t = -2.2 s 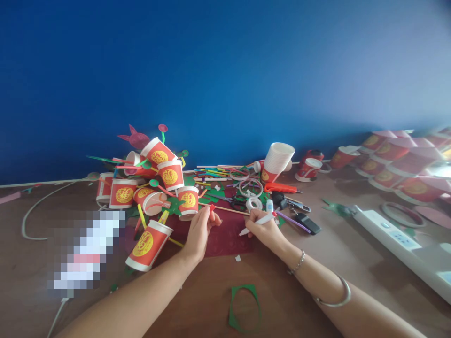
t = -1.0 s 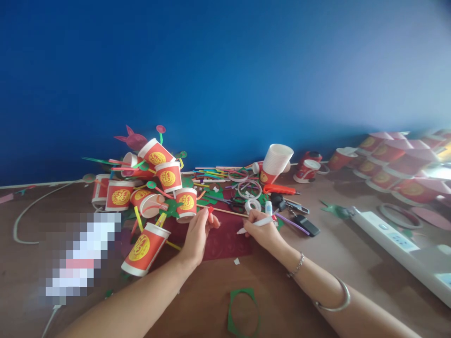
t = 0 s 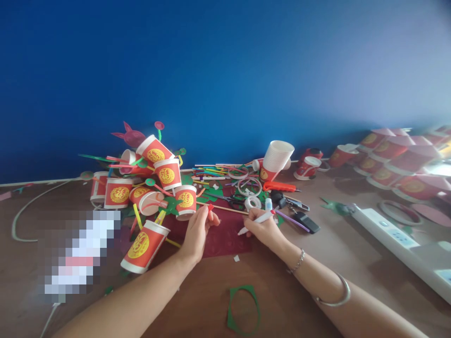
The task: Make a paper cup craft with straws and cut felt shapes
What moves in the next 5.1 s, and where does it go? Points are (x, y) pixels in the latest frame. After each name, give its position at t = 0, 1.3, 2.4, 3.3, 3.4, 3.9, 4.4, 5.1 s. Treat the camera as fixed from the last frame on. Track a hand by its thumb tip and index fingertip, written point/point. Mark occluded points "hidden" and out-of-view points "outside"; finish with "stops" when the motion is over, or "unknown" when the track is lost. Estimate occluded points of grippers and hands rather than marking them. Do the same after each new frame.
right hand: (245, 221)/(252, 225) (244, 220)/(251, 225) (244, 219)/(252, 225) (244, 214)/(253, 224) (243, 215)/(252, 223) (243, 219)/(251, 225) (243, 219)/(251, 224) (236, 220)/(245, 226)

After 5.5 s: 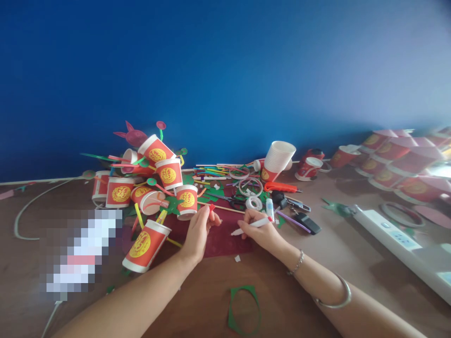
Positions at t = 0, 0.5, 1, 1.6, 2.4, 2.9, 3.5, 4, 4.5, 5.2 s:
white marker pen: (252, 226) (250, 225) (250, 224) (250, 224) (251, 225) (251, 226) (250, 225) (251, 225) (251, 225) (260, 215)
red marker cap: (212, 216) (212, 216) (212, 215) (212, 216) (212, 216) (212, 216) (212, 216) (212, 216) (212, 215) (228, 218)
left hand: (209, 207)/(212, 221) (209, 207)/(212, 221) (209, 207)/(212, 221) (210, 207)/(212, 221) (209, 207)/(212, 220) (210, 207)/(212, 221) (209, 207)/(212, 221) (209, 207)/(213, 221) (210, 207)/(214, 220) (230, 222)/(230, 220)
right hand: (238, 222)/(247, 228) (236, 222)/(245, 228) (236, 219)/(245, 226) (236, 219)/(245, 226) (238, 220)/(247, 227) (239, 222)/(247, 228) (236, 221)/(245, 228) (237, 219)/(246, 226) (237, 220)/(246, 227) (258, 203)/(258, 217)

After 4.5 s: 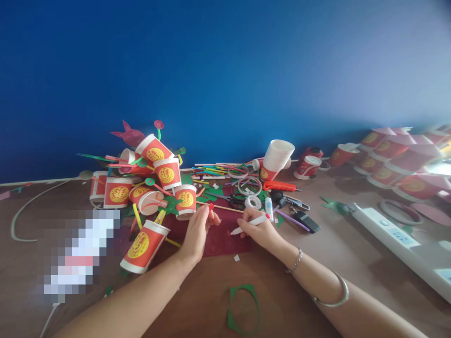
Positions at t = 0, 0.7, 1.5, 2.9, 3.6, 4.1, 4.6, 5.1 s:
white marker pen: (250, 224) (259, 215) (256, 225) (213, 187) stops
red marker cap: (211, 215) (228, 217) (236, 231) (203, 181) stops
black-handled scissors: (236, 201) (236, 201) (236, 201) (232, 193) (264, 216) (298, 241) (289, 242) (277, 238)
left hand: (209, 206)/(213, 219) (229, 221)/(229, 219) (232, 227)/(229, 243) (209, 211)/(215, 213) (243, 265)/(235, 252) (239, 256)/(235, 243) (238, 254)/(231, 232) (236, 254)/(232, 237)
right hand: (236, 220)/(245, 226) (257, 202)/(257, 216) (250, 210)/(258, 237) (233, 197)/(227, 191) (256, 191)/(244, 186) (300, 245)/(301, 254) (286, 235)/(289, 253) (273, 229)/(269, 245)

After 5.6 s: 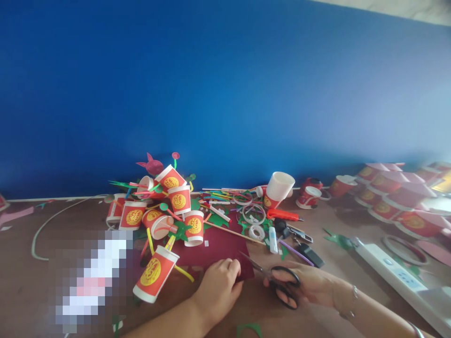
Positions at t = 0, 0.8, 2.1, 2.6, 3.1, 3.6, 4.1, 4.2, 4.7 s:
black-handled scissors: (275, 280) (274, 285) (263, 276) (262, 267) (264, 261) (259, 247) (260, 247) (259, 247) (254, 240)
left hand: (235, 282)/(238, 279) (238, 278)/(240, 280) (236, 281)/(241, 284) (235, 278)/(240, 281) (232, 278)/(239, 273) (239, 280)/(242, 277) (231, 256)/(248, 275) (229, 259)/(244, 276) (232, 263)/(247, 286)
right hand: (270, 270)/(267, 285) (266, 280)/(265, 295) (256, 268)/(257, 281) (254, 264)/(260, 275) (254, 260)/(265, 269) (255, 250)/(257, 256) (255, 245)/(256, 255) (255, 248)/(256, 257) (253, 242)/(252, 252)

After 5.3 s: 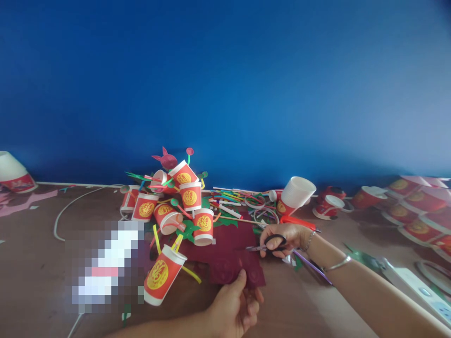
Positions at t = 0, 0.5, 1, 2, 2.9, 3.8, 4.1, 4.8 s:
black-handled scissors: (267, 246) (266, 245) (262, 242) (255, 240) (241, 234) (241, 234) (238, 236) (240, 237)
maroon felt sheet: (229, 250) (229, 250) (225, 250) (224, 242) (197, 246) stops
small maroon felt piece: hidden hidden hidden hidden (226, 259) (240, 261) (237, 263) (237, 259)
left hand: (241, 269)/(258, 296) (245, 268)/(256, 290) (242, 269)/(257, 296) (244, 264)/(255, 291) (242, 264)/(237, 284) (230, 251)/(248, 274) (227, 256)/(241, 279) (227, 253)/(240, 280)
right hand: (266, 247)/(263, 257) (268, 249)/(263, 256) (267, 243)/(261, 250) (255, 245)/(250, 250) (244, 240)/(237, 245) (243, 237)/(236, 245) (243, 237)/(235, 248) (242, 241)/(234, 247)

